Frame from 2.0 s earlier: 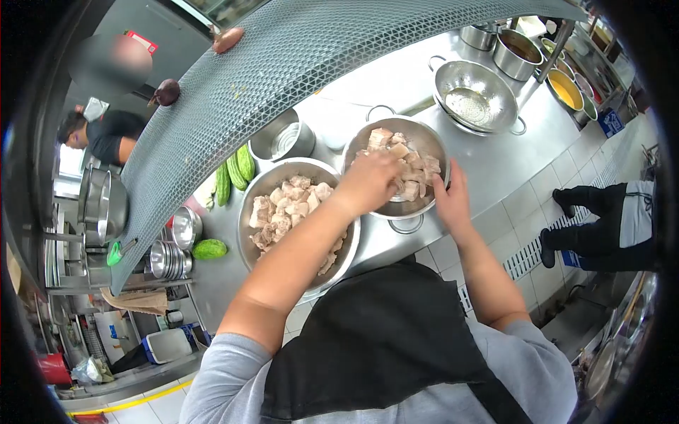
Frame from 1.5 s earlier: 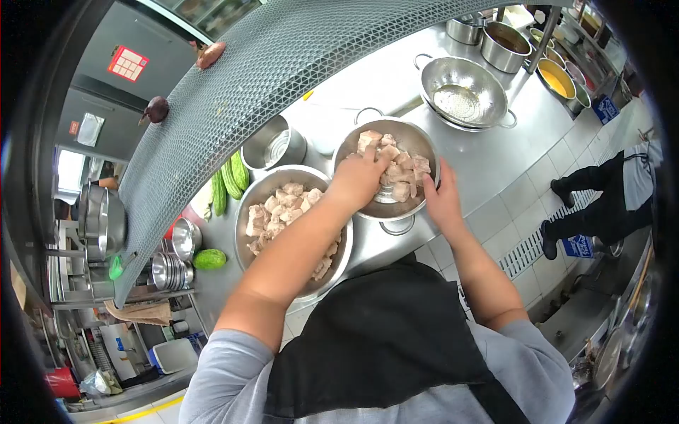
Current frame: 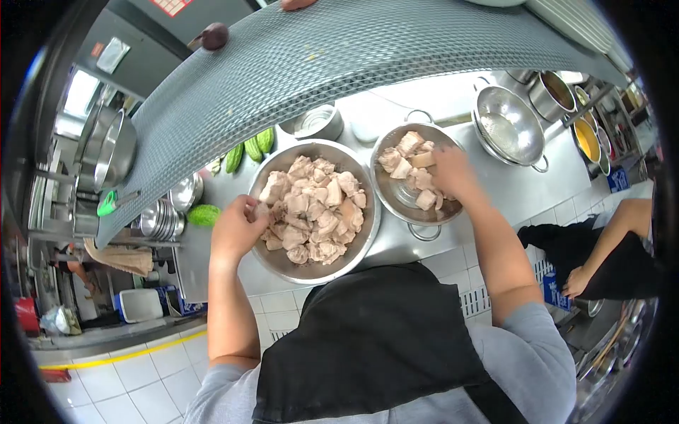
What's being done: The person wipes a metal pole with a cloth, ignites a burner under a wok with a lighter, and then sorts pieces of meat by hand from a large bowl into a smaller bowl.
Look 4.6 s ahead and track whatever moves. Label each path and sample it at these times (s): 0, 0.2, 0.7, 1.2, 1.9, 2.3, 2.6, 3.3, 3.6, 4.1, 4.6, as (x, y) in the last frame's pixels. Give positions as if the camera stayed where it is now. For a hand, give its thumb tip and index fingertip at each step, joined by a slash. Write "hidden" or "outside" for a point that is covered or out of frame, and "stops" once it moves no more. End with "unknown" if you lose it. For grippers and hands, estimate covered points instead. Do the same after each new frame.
left hand: (267, 216)/(254, 206) (270, 233)/(265, 221) (254, 195)/(250, 188) (266, 180)/(261, 171) (266, 155)/(261, 148) (296, 194)/(289, 184) (280, 202)/(280, 190) (339, 181)/(334, 174) (320, 194)/(320, 173) (270, 229)/(262, 219) (268, 229)/(270, 215)
right hand: (436, 170)/(437, 159) (438, 169)/(439, 154) (440, 157)/(444, 151) (445, 162)/(451, 144) (467, 183)/(478, 172) (456, 186)/(462, 174) stops

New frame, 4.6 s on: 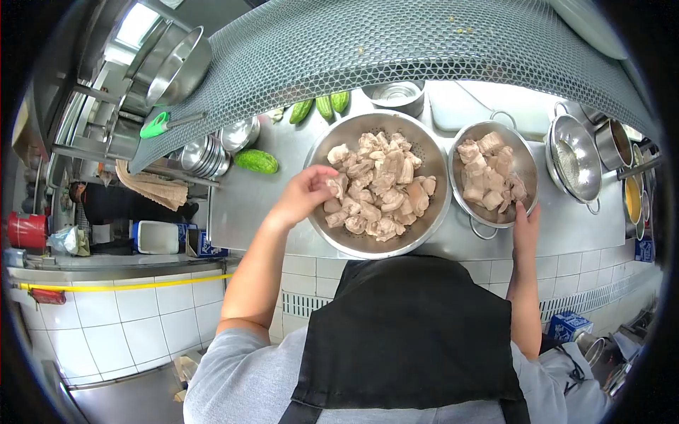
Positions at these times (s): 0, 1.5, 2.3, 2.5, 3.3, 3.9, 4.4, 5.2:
large steel colander bowl: (378, 183) (346, 163) (351, 162) (351, 162) (335, 174) (320, 173) (323, 167) (337, 174)
small two-handled steel colander: (493, 174) (491, 174) (455, 181) stops
left hand: (335, 190)/(339, 176) (364, 179)/(376, 166) (386, 145)/(387, 134) (319, 144)/(313, 133) (282, 161)/(276, 170) (259, 142)/(262, 157) (260, 137)/(265, 151) (276, 148)/(276, 163)
right hand: (519, 202)/(526, 192) (519, 204)/(526, 192) (493, 207)/(495, 192) (495, 200)/(499, 190) (380, 203)/(388, 212) (379, 200)/(382, 191) (387, 191)/(391, 180) (390, 192)/(395, 193)

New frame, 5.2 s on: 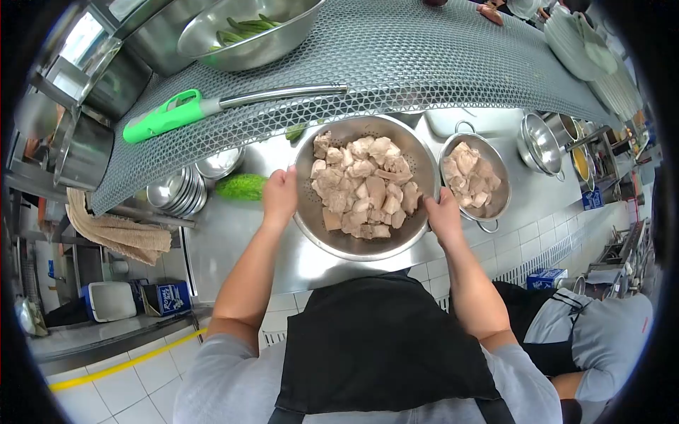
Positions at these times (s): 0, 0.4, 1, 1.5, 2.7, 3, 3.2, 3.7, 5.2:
flat pale pork piece: hidden hidden hidden hidden (329, 206) (343, 198) (359, 203) (385, 215) hidden
left hand: (291, 166)/(289, 184) (326, 155)/(323, 155) (380, 150)/(382, 147) (346, 163)/(347, 155) (321, 201)/(319, 195) (331, 195)/(335, 186) (346, 201)/(351, 190) (325, 200)/(329, 186) (348, 179)/(354, 159)
right hand: (428, 197)/(428, 197) (433, 209)/(440, 217) (446, 233)/(450, 236) (380, 202)/(383, 189) (488, 176)/(484, 165) (446, 191)/(454, 167) (387, 216)/(389, 191) (389, 226)/(390, 216) (474, 204)/(481, 202)

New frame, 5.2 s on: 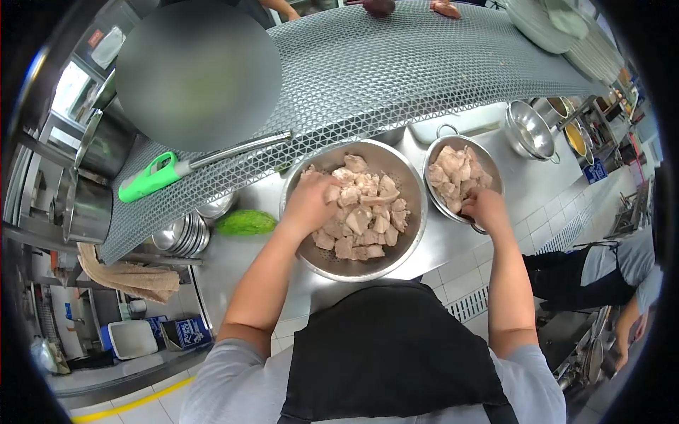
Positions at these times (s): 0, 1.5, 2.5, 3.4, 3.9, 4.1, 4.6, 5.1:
large steel colander bowl: (353, 210) (353, 210) (353, 210) (354, 210) (354, 213) (353, 218) (355, 221) (358, 223)
flat pale pork piece: hidden (455, 216) (477, 207) stops
left hand: (334, 205)/(337, 184) (322, 216)/(322, 199) (346, 237)/(345, 222) (328, 181)/(320, 171) (342, 220)/(344, 216) (339, 243)/(343, 237) (355, 217)/(342, 203) (347, 234)/(350, 223)
right hand: (467, 208)/(473, 203) (468, 210)/(457, 219) (401, 246)/(403, 228) (415, 235)/(422, 228) (411, 238)/(416, 228) (414, 238)/(416, 227) (418, 240)/(419, 232) (418, 243)/(419, 235)

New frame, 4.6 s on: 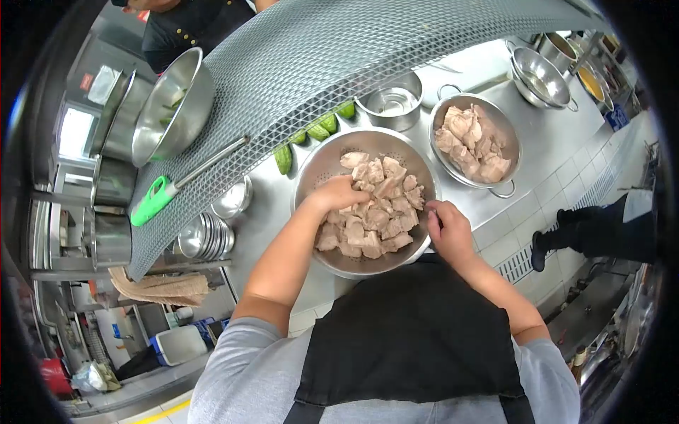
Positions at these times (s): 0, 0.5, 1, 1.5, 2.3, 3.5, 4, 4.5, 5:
left hand: (366, 197)/(353, 185) (358, 216)/(360, 204) (381, 180)/(378, 162) (340, 178)/(330, 161) (344, 196)/(353, 182) (337, 236)/(336, 208) (316, 203)/(302, 169) (333, 224)/(334, 216) (379, 247)/(380, 230)
right hand: (431, 214)/(431, 205) (432, 216)/(431, 208) (429, 220)/(429, 214) (427, 220)/(427, 214) (427, 219)/(426, 213) (426, 219)/(427, 208) (384, 229)/(373, 213) (383, 183)/(386, 172) (393, 176)/(391, 154)

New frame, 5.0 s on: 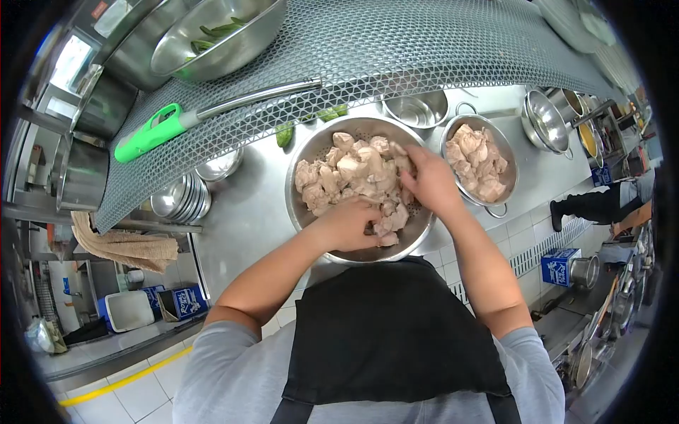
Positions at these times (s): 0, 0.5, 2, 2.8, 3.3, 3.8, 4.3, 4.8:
left hand: (376, 239)/(378, 223) (357, 239)/(360, 223) (333, 183)/(333, 173) (313, 191)/(310, 166) (366, 185)/(369, 159) (367, 152)/(368, 144) (325, 190)/(328, 181) (334, 222)/(335, 201)
right hand: (405, 172)/(408, 152) (413, 199)/(410, 188) (415, 198)/(414, 193) (424, 211)/(425, 197) (426, 211)/(426, 198) (429, 215)/(435, 201) (426, 215)/(430, 200) (384, 214)/(384, 198)

